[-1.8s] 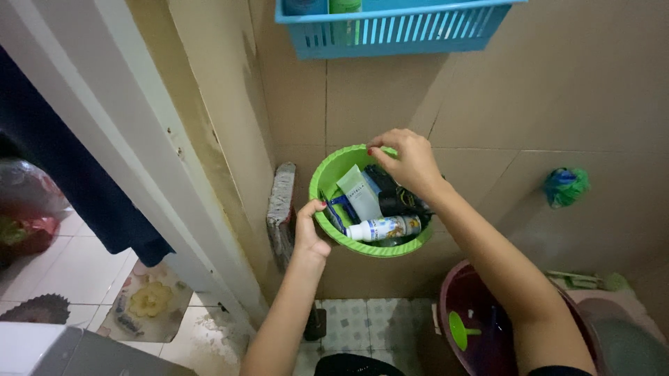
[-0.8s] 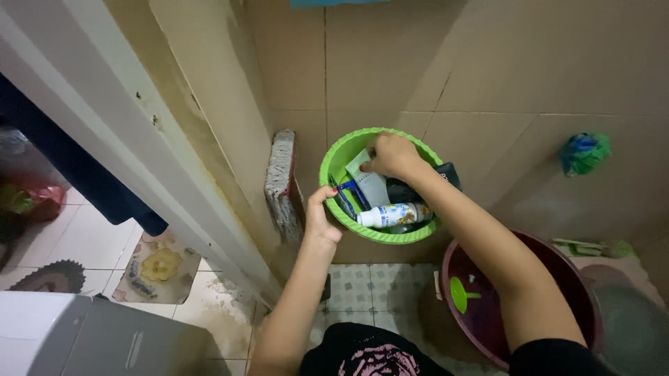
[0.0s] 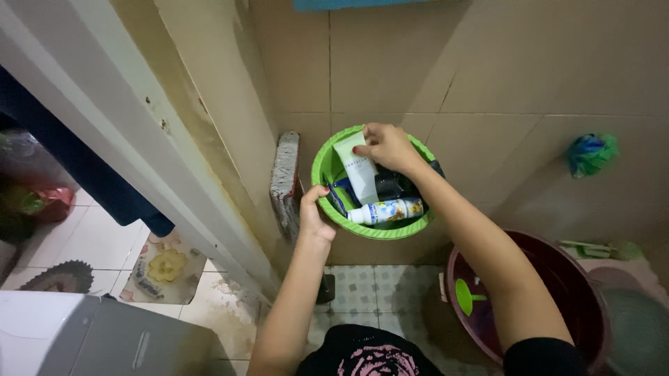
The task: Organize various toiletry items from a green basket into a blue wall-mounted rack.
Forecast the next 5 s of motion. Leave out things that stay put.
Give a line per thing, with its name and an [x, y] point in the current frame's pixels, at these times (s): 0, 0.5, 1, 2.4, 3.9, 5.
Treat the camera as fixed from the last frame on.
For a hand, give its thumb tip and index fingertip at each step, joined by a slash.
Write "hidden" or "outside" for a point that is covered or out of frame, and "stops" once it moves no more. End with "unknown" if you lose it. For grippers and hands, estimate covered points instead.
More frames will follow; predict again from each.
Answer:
round green plastic basket: [375, 182] [372, 182] [372, 180] [370, 173] [367, 152] [357, 140]
pale green cleanser tube: [358, 167] [354, 159] [360, 142] [386, 80] outside outside
light blue baby wash bottle: hidden hidden [349, 180] [356, 164] [350, 141] [341, 131]
white bottle with colorful label: [386, 212] [381, 213] [379, 212] [377, 203] [373, 183] [365, 170]
black face scrub tube: [398, 185] [393, 187] [396, 184] [399, 173] [397, 154] [386, 140]
left hand: [327, 188]/[339, 176] [323, 187]/[333, 175] [320, 186]/[330, 173] [315, 176]/[327, 162] [306, 149]/[324, 137] [297, 141]/[311, 136]
right hand: [356, 152]/[361, 143] [359, 129]/[356, 123] [374, 115]/[373, 110] [413, 45]/[412, 35] outside outside

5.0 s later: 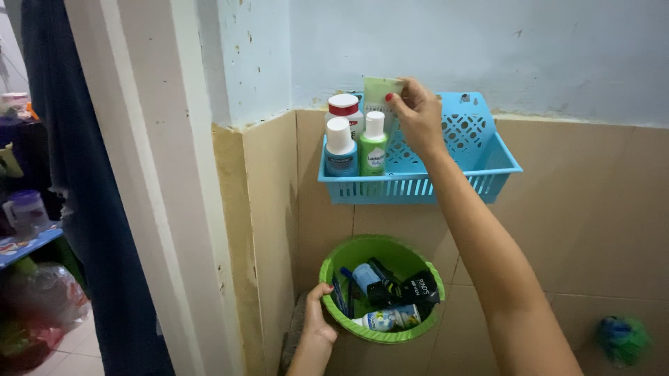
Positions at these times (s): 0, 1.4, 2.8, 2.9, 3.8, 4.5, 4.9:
round green plastic basket: [382, 288] [383, 289] [390, 292] [392, 295] [405, 318] [403, 326] [402, 324]
pale green cleanser tube: [382, 107] [378, 109] [369, 112] [369, 112] [369, 112] hidden hidden
light blue baby wash bottle: [367, 279] [368, 279] [377, 282] [378, 284] [390, 306] [393, 315] [393, 313]
white bottle with colorful label: [389, 319] [390, 319] [400, 324] [400, 327] [413, 356] stops
black face scrub tube: [408, 290] [409, 291] [419, 295] [420, 297] [435, 325] [434, 335] [424, 331]
left hand: [329, 285]/[340, 281] [332, 286]/[343, 283] [339, 287]/[352, 282] [341, 290]/[355, 282] [351, 314]/[367, 306] [355, 324]/[369, 314] [356, 323]/[370, 313]
right hand: [390, 95]/[389, 86] [382, 124]/[381, 103] [429, 169]/[428, 140] [431, 180]/[429, 150] [438, 260]/[428, 234] [422, 301]/[409, 282] [419, 335]/[407, 305]

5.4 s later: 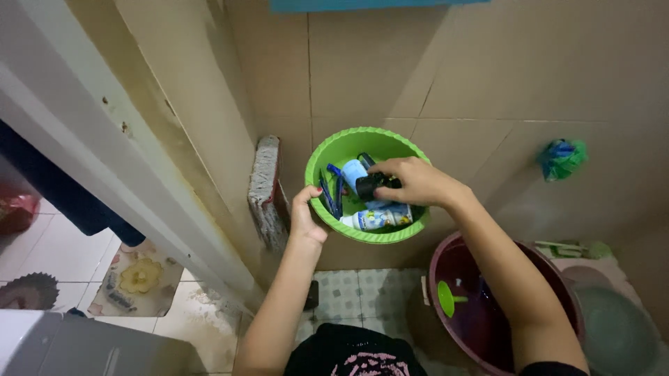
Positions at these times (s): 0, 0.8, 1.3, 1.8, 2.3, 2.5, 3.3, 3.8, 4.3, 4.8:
round green plastic basket: [369, 185] [369, 182] [372, 178] [370, 177] [369, 179] [368, 175] [361, 174] [358, 174] [354, 174] [348, 172]
light blue baby wash bottle: [355, 175] [368, 185] [367, 180] [354, 173] [350, 172] [346, 166] [349, 155] [355, 174] [349, 174] [347, 170]
white bottle with colorful label: [378, 217] [380, 215] [379, 212] [368, 213] [367, 214] [368, 212] [374, 206] [370, 206] [366, 204] [363, 202]
black face scrub tube: [382, 186] [389, 161] [385, 146] [384, 149] [383, 150] [382, 146] [391, 183] [380, 185] [377, 179] [372, 176]
left hand: [319, 190]/[334, 178] [321, 186]/[336, 174] [320, 183]/[333, 171] [320, 183]/[331, 171] [319, 185]/[332, 173] [317, 183]/[329, 172] [312, 181]/[324, 169] [307, 182]/[318, 170] [303, 182]/[315, 170] [297, 181]/[306, 167]
right hand: [378, 195]/[371, 171] [386, 149]/[396, 137] [370, 173]/[378, 168] [359, 197]/[374, 185] [359, 194]/[369, 184] [349, 187]/[368, 177] [352, 162]/[363, 150] [362, 176]/[365, 156] [355, 161]/[361, 144] [365, 153]/[357, 138]

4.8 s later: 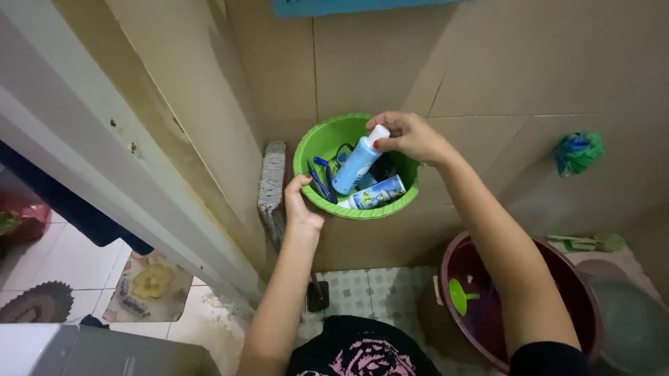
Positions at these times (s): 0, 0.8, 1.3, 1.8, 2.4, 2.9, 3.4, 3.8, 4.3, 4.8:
round green plastic basket: [359, 166] [361, 165] [362, 161] [358, 157] [351, 151] [350, 142] stops
light blue baby wash bottle: [359, 163] [366, 151] [369, 131] [374, 93] [386, 26] outside outside outside outside outside
white bottle with colorful label: [374, 195] [377, 196] [376, 190] [371, 184] [366, 179] [366, 170] stops
black face scrub tube: [383, 169] [388, 165] [387, 159] [379, 150] [369, 143] [370, 135] stops
left hand: [308, 176]/[317, 163] [310, 173]/[320, 160] [308, 169]/[320, 154] [303, 162]/[315, 150] [297, 156]/[311, 145] [296, 145]/[312, 138] stops
right hand: [377, 146]/[367, 131] [373, 117]/[374, 106] [382, 92]/[381, 78] [395, 46]/[392, 28] outside outside outside outside outside outside

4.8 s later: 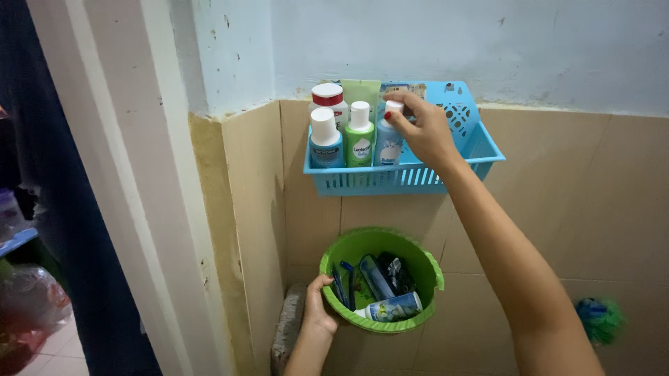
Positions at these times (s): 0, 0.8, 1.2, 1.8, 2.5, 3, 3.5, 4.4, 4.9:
round green plastic basket: [380, 279] [379, 277] [380, 278] [381, 282] [384, 288] [388, 296] [389, 305] [389, 311] [396, 316]
white bottle with colorful label: [392, 308] [390, 307] [391, 307] [394, 311] [399, 318] [402, 327] [402, 337] [404, 344] [406, 351]
black face scrub tube: [395, 273] [393, 272] [395, 273] [398, 277] [402, 282] [405, 291] [406, 298] [401, 293] [404, 298]
left hand: [330, 275]/[341, 271] [329, 276]/[342, 271] [329, 275]/[341, 270] [331, 279]/[342, 273] [335, 287]/[349, 278] [338, 296]/[352, 287] [339, 304]/[352, 293] [343, 310]/[357, 300] [348, 316]/[363, 308]
right hand: [387, 114]/[386, 97] [384, 120]/[391, 85] [391, 118]/[397, 81] [408, 123]/[413, 87] [426, 186]/[423, 154] [418, 233]/[409, 206] [417, 262]/[405, 240] [409, 322]/[397, 313] [398, 355]/[387, 335]

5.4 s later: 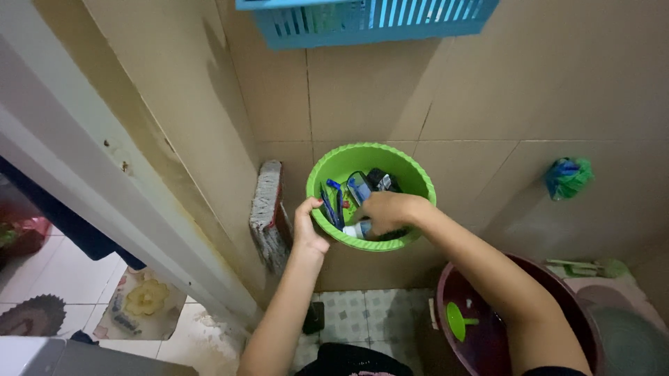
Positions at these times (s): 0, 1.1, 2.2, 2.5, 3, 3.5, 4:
round green plastic basket: [371, 196] [367, 189] [364, 176] [364, 175] [361, 173] [358, 167] [357, 157]
white bottle with colorful label: [371, 229] [383, 184] [391, 138] [396, 124] [408, 85] [429, 17] outside
black face scrub tube: [384, 183] [397, 191] [391, 181] [389, 178] [385, 171] [381, 165] [379, 158]
left hand: [319, 200]/[333, 190] [316, 193]/[328, 184] [311, 180]/[325, 168] [309, 179]/[322, 167] [305, 176]/[319, 165] [302, 168]/[316, 158] [301, 159]/[313, 154]
right hand: [372, 236]/[352, 224] [378, 191]/[369, 166] [390, 142]/[387, 112] [397, 127]/[395, 96] [409, 92]/[409, 61] [429, 26]/outside outside

